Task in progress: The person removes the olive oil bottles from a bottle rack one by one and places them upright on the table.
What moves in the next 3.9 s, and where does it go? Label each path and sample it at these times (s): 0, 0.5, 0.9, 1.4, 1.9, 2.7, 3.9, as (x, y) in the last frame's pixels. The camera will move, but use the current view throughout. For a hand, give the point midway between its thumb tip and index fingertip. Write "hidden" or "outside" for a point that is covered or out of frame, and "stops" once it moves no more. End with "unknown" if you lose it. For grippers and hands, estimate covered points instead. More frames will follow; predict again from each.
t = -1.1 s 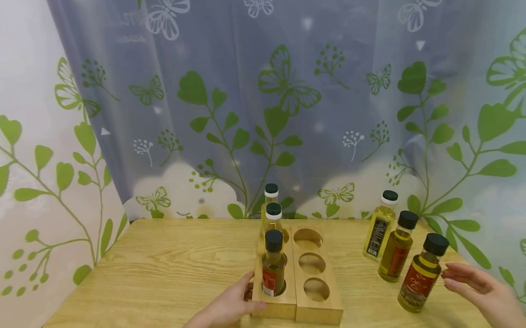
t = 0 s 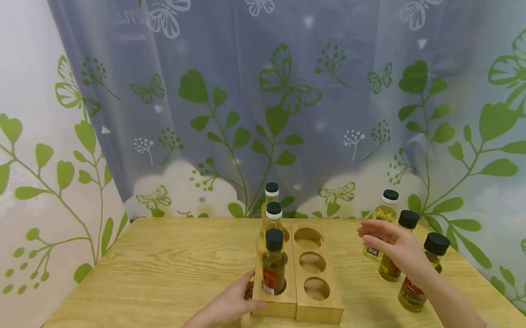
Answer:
pale yellow oil bottle with green cap and white collar: (270, 210) (270, 210) (270, 210) (270, 210) (270, 210) (270, 210) (285, 202)
right hand: (357, 226) (331, 210) (314, 205) (296, 202) (281, 203) (274, 207) (285, 195)

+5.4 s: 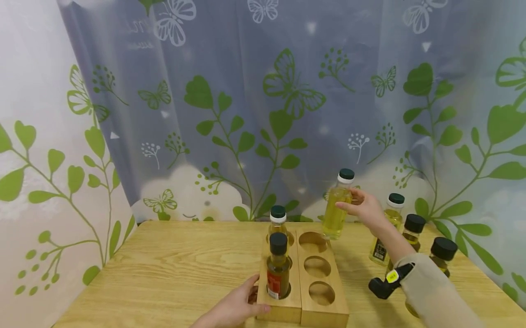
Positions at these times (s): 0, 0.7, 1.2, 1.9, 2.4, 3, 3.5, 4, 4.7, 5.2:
pale yellow oil bottle with green cap and white collar: (338, 206) (349, 214) (348, 224) (347, 229) stops
right hand: (339, 193) (349, 202) (347, 209) (346, 214) (346, 214) (351, 217) (353, 224) (335, 225) (304, 227) (285, 231)

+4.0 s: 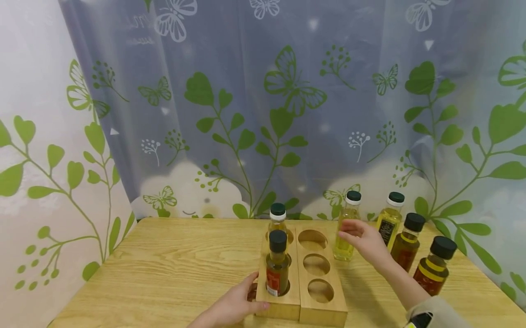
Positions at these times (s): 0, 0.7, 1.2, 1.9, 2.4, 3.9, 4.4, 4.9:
yellow oil bottle with green cap and white collar: (277, 228) (277, 228) (277, 228) (277, 228) (278, 228) (309, 221) (333, 221) (352, 225)
right hand: (335, 223) (303, 225) (284, 228) (279, 228) (281, 227) (312, 206) (334, 207) (352, 209)

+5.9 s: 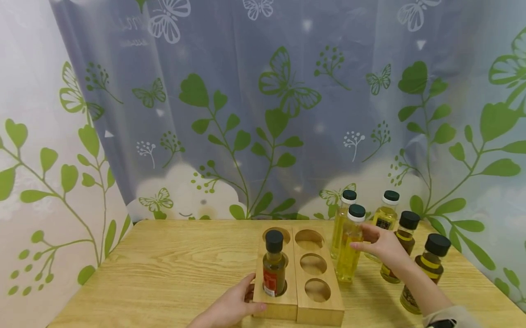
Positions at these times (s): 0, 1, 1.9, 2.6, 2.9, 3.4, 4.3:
right hand: (349, 229) (348, 230) (358, 233) (340, 244) (320, 247) (295, 248) (274, 255)

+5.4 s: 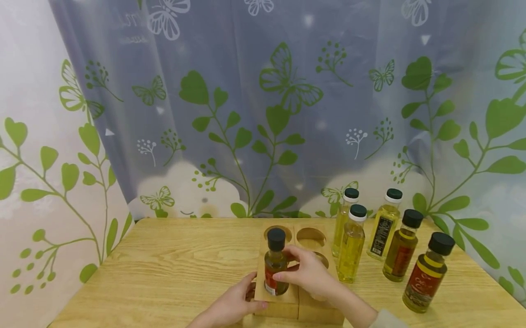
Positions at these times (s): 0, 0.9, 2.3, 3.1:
dark olive oil bottle with black cap and red barcode label: (275, 266) (293, 243) (360, 251) (364, 272)
right hand: (272, 257) (292, 232) (361, 237) (364, 257)

